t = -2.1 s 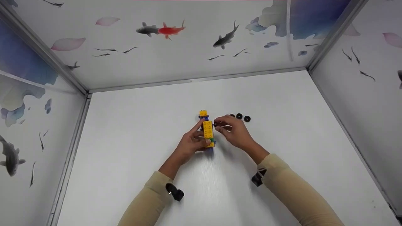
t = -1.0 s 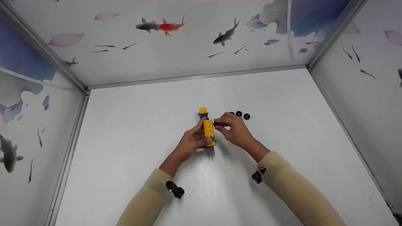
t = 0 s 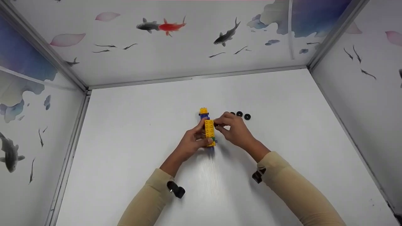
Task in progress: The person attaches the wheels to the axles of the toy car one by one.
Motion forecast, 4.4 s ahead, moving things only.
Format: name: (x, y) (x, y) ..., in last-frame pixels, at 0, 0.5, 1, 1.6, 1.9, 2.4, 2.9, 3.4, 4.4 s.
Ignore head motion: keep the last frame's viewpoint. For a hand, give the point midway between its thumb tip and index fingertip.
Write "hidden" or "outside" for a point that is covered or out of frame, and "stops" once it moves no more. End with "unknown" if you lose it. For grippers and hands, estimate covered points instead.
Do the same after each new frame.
right hand: (217, 126) (217, 125) (217, 125) (218, 126) (219, 125) (235, 122) (247, 121) (248, 122) (246, 120)

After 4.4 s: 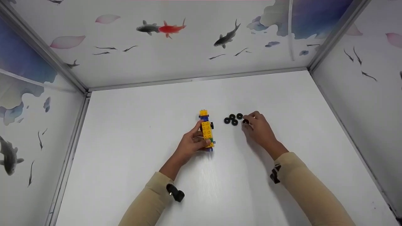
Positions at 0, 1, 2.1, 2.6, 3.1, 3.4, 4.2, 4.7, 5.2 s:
black toy wheel: (246, 122) (228, 124) (218, 136) (217, 137) stops
right hand: (246, 122) (228, 126) (219, 139) (218, 140) stops

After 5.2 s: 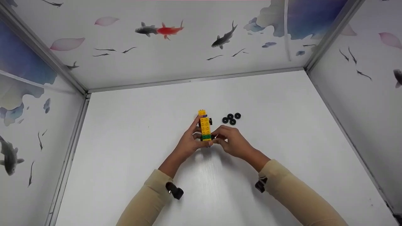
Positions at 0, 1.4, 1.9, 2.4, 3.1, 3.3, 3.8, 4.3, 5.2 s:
yellow and green toy car: (205, 129) (186, 124) (181, 124) (178, 124) stops
black toy wheel: (210, 121) (190, 117) (185, 118) stops
black toy wheel: (213, 137) (192, 132) (188, 130) (185, 131) (184, 129) (184, 129) hidden hidden hidden
left hand: (209, 128) (192, 124) (187, 124) (183, 125) (184, 120) (188, 118) (203, 118) (214, 123) (213, 125)
right hand: (215, 140) (218, 133) (221, 133) (222, 133) (223, 133) (223, 132) (225, 131) stops

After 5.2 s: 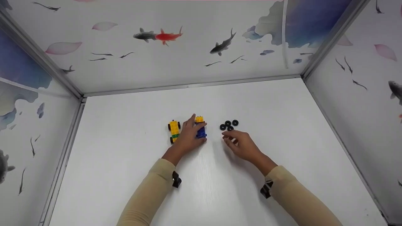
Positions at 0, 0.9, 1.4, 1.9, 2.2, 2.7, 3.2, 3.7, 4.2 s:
left hand: (210, 132) (210, 133) (210, 132) (211, 130) (209, 128) stops
right hand: (225, 138) (233, 135) (232, 134) (233, 134) (232, 134) (233, 135) (235, 136) (236, 135) (232, 129)

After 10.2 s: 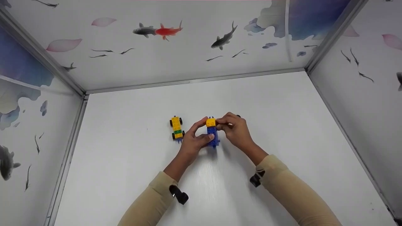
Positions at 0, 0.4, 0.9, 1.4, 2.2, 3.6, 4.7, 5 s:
black toy wheel: (239, 116) (239, 116) (239, 116) (237, 118) (240, 126) (224, 127) (217, 135) (217, 134)
right hand: (219, 124) (220, 123) (232, 121) (238, 120) (241, 128) (225, 129) (218, 137) (219, 136)

